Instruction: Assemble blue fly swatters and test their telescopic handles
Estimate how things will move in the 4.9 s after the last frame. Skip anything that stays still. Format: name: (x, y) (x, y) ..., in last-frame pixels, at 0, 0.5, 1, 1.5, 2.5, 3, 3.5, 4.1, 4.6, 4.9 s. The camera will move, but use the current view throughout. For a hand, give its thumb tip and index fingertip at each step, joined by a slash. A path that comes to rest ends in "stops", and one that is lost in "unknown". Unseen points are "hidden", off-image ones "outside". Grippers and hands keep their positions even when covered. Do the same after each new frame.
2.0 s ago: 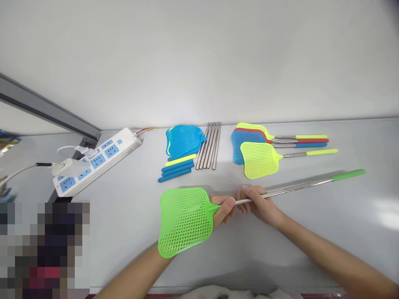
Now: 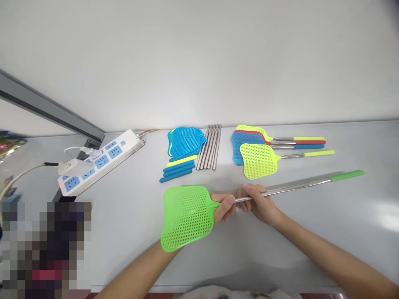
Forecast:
right hand: (243, 186)/(251, 210) (244, 186)/(252, 210) (241, 191)/(253, 216) (242, 192)/(251, 223) (241, 191)/(248, 215) stops

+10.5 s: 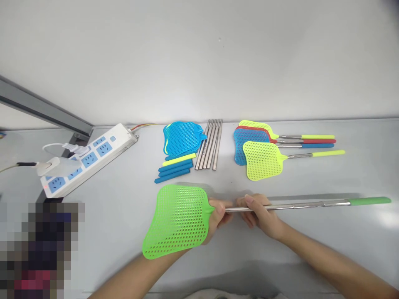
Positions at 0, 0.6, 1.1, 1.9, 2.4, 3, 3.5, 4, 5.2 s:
green telescopic fly swatter: (270, 207) (277, 219) (275, 218) (271, 233) (270, 226) (271, 221) (274, 220) (274, 219) (271, 205)
left hand: (229, 206)/(224, 228) (229, 205)/(222, 234) (221, 200)/(223, 232) (217, 190)/(214, 216) (218, 190)/(219, 217) (209, 184)/(210, 206) (216, 189)/(216, 210) (217, 194)/(218, 214) (240, 214)/(237, 241)
right hand: (245, 196)/(257, 227) (243, 204)/(252, 233) (242, 202)/(250, 233) (238, 206)/(246, 240) (236, 200)/(243, 233) (240, 197)/(248, 227) (242, 197)/(251, 231) (244, 197)/(252, 232) (242, 190)/(249, 207)

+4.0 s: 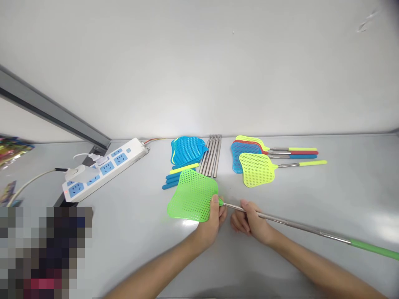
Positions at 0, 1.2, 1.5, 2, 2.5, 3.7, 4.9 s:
green telescopic fly swatter: (267, 217) (265, 206) (265, 205) (266, 204) (273, 198) (278, 195) (273, 192)
left hand: (218, 195)/(219, 215) (238, 211)/(236, 237) (244, 246)/(252, 254) (234, 213)/(234, 211) (233, 213)/(224, 223) (240, 217)/(230, 227) (238, 214)/(230, 224)
right hand: (241, 199)/(250, 231) (240, 193)/(246, 209) (236, 198)/(247, 213) (232, 200)/(243, 212) (237, 195)/(244, 213) (266, 183)/(264, 205) (260, 179)/(257, 200)

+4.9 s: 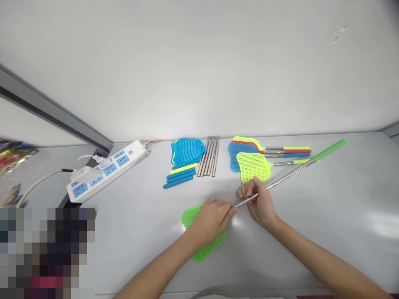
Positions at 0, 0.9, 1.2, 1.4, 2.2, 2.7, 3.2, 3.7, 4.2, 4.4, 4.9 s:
green telescopic fly swatter: (268, 188) (267, 192) (262, 188) (258, 187) (254, 194) (254, 196) (257, 193) (248, 202) (241, 209) (241, 209) (238, 215)
left hand: (235, 209)/(229, 220) (238, 214)/(228, 231) (236, 211)/(228, 227) (234, 209)/(225, 226) (236, 216)/(229, 233) (235, 213)/(232, 236) (234, 206)/(230, 230) (235, 216)/(236, 228) (230, 212)/(223, 226) stops
right hand: (256, 176)/(253, 196) (250, 184)/(246, 207) (246, 180)/(245, 200) (259, 171)/(259, 187) (266, 167)/(271, 182) (267, 167)/(270, 184) (271, 164)/(278, 180) (273, 163)/(282, 177) (271, 169)/(276, 186) (271, 171)/(275, 189) (266, 180)/(271, 200)

